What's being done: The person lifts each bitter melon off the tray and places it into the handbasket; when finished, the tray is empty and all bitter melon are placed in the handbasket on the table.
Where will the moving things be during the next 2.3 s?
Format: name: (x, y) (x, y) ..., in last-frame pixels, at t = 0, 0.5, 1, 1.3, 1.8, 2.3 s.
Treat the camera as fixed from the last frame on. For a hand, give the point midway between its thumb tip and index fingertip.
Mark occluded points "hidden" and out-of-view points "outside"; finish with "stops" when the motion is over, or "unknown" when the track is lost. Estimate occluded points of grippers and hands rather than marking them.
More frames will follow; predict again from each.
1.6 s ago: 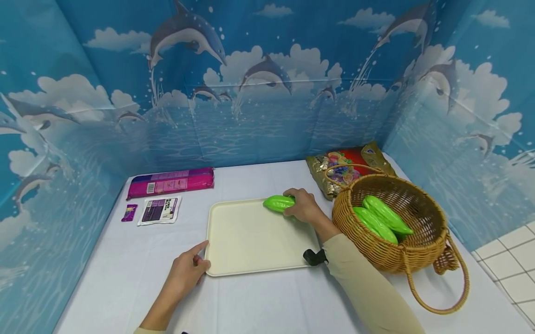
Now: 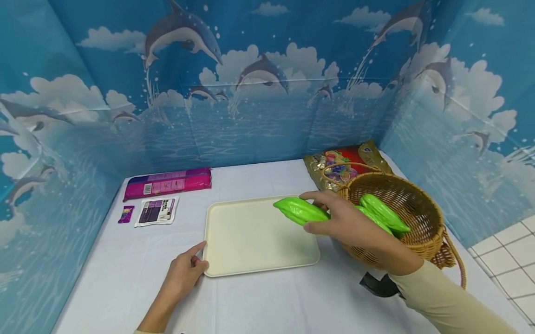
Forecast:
green bitter melon: (302, 212) (329, 202) (363, 175) (378, 173) (387, 186) hidden
right hand: (309, 211) (335, 198) (368, 170) (385, 168) (389, 178) unknown

